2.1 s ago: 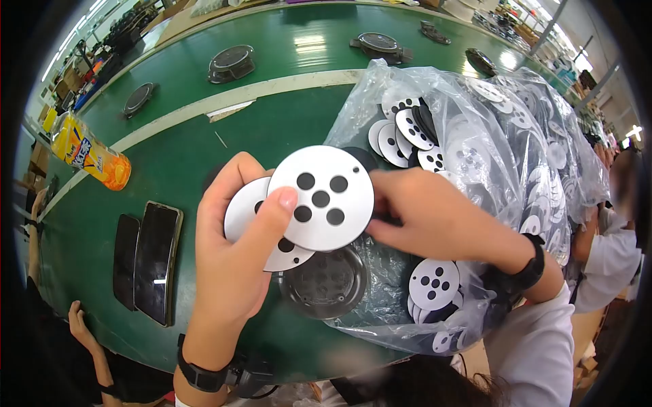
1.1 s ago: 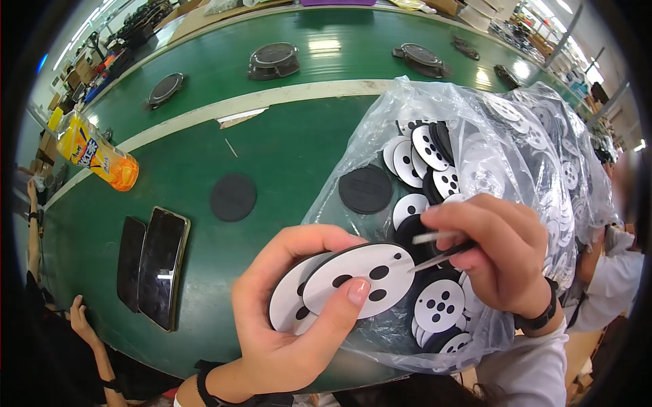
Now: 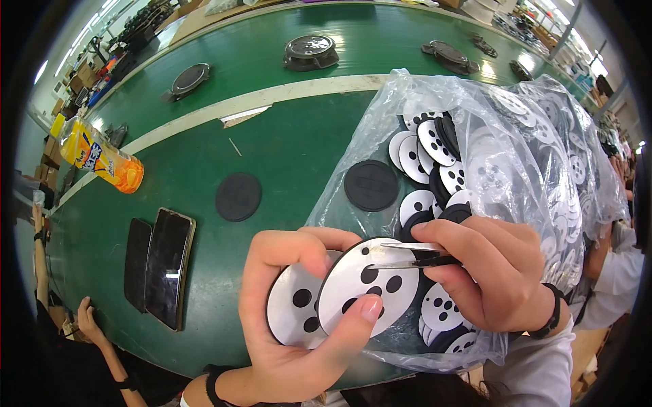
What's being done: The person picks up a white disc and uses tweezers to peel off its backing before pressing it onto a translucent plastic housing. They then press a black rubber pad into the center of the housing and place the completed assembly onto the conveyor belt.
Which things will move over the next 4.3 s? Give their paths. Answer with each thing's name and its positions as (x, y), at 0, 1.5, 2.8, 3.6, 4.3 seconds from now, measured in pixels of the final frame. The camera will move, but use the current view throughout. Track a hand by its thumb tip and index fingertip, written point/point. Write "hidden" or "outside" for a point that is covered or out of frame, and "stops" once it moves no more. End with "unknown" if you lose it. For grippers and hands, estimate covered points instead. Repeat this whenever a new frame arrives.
black rubber pad with white backing: (369, 288) (373, 272) (377, 292) (364, 277) (375, 319)
black rubber pad with white backing: (296, 307) (323, 275) (337, 299) (314, 291) (321, 345)
metal tweezers: (416, 255) hidden hidden (412, 249) (415, 297)
left hand: (371, 301)/(310, 252) (372, 280)/(352, 240) (387, 289)/(393, 271) (370, 276)/(371, 249) (394, 313)/(403, 291)
right hand: (428, 271)/(433, 230) (454, 260)/(437, 222) (450, 256)/(427, 234) (437, 257)/(427, 230) (446, 287)/(444, 266)

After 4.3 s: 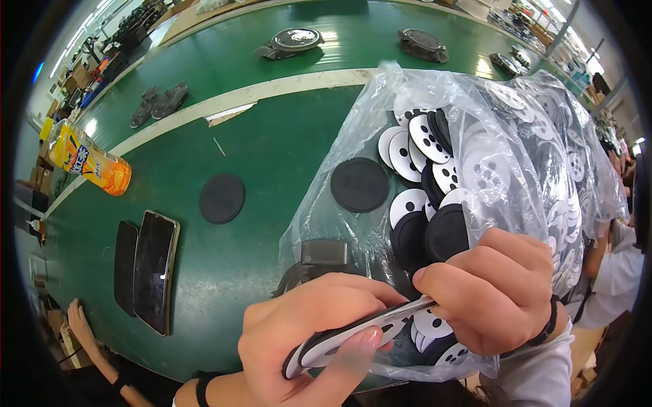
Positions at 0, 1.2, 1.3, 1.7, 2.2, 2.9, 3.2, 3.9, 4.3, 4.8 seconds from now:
black rubber pad with white backing: (354, 336) (351, 332) (351, 331) (349, 332) (351, 331) (352, 336) (352, 330) (355, 314) (373, 308) (379, 307)
black rubber pad with white backing: (294, 362) (290, 358) (290, 358) (287, 359) (290, 360) (291, 362) (290, 356) (299, 313) (332, 344) (332, 344)
metal tweezers: (402, 309) (403, 311) (403, 311) (404, 311) (402, 314) (401, 319) (395, 327) (402, 299) (411, 301) (420, 310)
left hand: (376, 330)/(386, 306) (371, 330)/(339, 297) (371, 328)/(339, 295) (371, 326)/(335, 296) (375, 329)/(341, 297) (360, 336)/(363, 300) (361, 327)/(343, 293) (354, 331)/(342, 278) (322, 307)/(344, 288) (332, 289)/(336, 293)
right hand: (437, 298)/(435, 276) (430, 298)/(431, 280) (430, 296)/(432, 277) (431, 297)/(432, 278) (430, 296)/(428, 279) (439, 296)/(429, 280) (437, 302)/(429, 288) (414, 300)/(424, 276) (422, 293)/(427, 281) (423, 286)/(433, 279)

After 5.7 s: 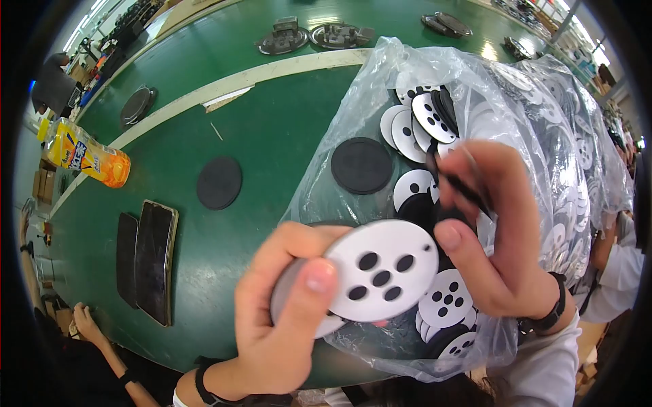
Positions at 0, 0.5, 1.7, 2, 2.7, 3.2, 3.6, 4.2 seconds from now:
black rubber pad with white backing: (381, 273) (292, 191) (44, 166) (120, 209) (338, 344) (349, 346) (343, 353) (358, 345)
black rubber pad with white backing: (290, 300) (259, 264) (74, 226) (135, 284) (274, 379) (284, 377) (274, 383) (293, 370)
metal tweezers: (461, 187) (389, 182) (286, 113) (280, 109) stops
left hand: (333, 272)/(335, 271) (239, 202)/(274, 202) (45, 203)/(52, 192) (110, 227)/(123, 224) (317, 402)/(319, 341) outside/(320, 356) outside/(320, 366) (346, 387)/(339, 366)
right hand: (451, 226)/(448, 157) (431, 195)/(405, 152) (244, 136)/(246, 106) (200, 307)/(147, 251) (366, 348)/(330, 345) (362, 353)/(356, 350) (350, 354)/(349, 350) (376, 341)/(372, 340)

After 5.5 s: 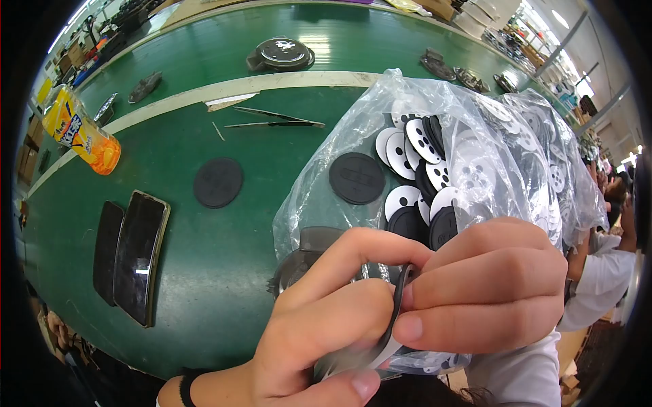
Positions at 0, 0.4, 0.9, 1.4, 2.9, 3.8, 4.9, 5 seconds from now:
black rubber pad with white backing: (393, 321) (396, 321) (397, 321) (395, 321) (405, 321) (407, 316) (378, 300) (380, 299)
black rubber pad with white backing: (330, 364) (331, 359) (329, 364) (326, 360) hidden hidden (339, 342) (340, 340)
left hand: (366, 403)/(340, 341) outside/(345, 346) outside/(344, 347) outside/(346, 342) outside/(354, 346) (375, 366)/(400, 304) (347, 306)/(366, 264) (346, 303)/(353, 249)
right hand: (403, 319)/(402, 320) (396, 319)/(406, 322) (403, 322)/(405, 322) (401, 323)/(425, 310) (394, 331)/(433, 307) (388, 325)/(419, 299) (387, 271)/(396, 261) (384, 270)/(400, 258)

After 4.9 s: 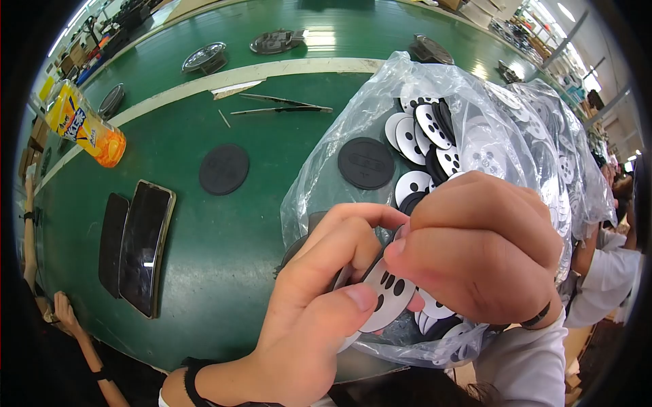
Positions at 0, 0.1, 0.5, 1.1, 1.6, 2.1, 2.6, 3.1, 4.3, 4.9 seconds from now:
black rubber pad with white backing: (387, 288) (390, 288) (394, 308) (406, 325) (365, 317) (217, 336) stops
black rubber pad with white backing: (346, 331) (348, 329) (353, 321) (363, 306) (267, 343) (176, 358) outside outside outside outside
left hand: (356, 291)/(376, 248) (355, 288)/(362, 233) (356, 279)/(370, 241) (427, 309)/(424, 318) (318, 355)/(326, 353) (186, 351)/(183, 353) outside outside outside outside
right hand: (398, 255)/(409, 242) (395, 254)/(412, 239) (391, 270)/(418, 245) (414, 305)/(451, 294) (394, 390)/(429, 349) outside (235, 405)/(233, 397) (218, 372)/(204, 363) outside/(491, 399) outside

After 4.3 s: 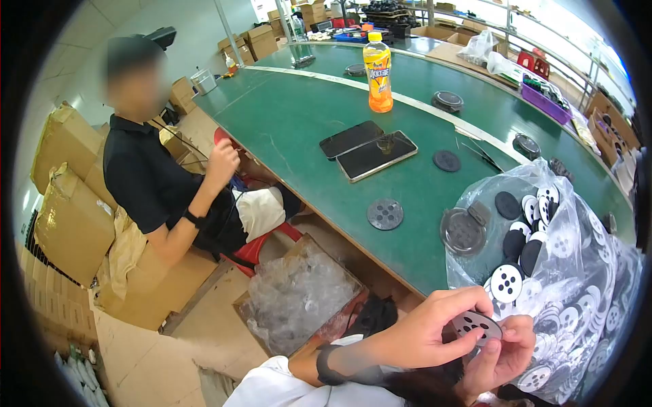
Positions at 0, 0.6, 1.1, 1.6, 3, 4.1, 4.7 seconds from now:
black rubber pad with white backing: (477, 328) (417, 330) (394, 293) (367, 261) (499, 285) (507, 296) (508, 290)
left hand: (474, 334)/(483, 320) (323, 269)/(355, 235) (234, 195)/(253, 185) (263, 209)/(275, 191) (500, 288)/(506, 274) (497, 295)/(512, 281) (498, 292)/(513, 280)
right hand: (492, 340)/(507, 332) (426, 331)/(437, 325) (398, 291)/(415, 288) (368, 262)/(383, 252) (504, 300)/(517, 286) (500, 300)/(513, 296) (502, 298)/(520, 289)

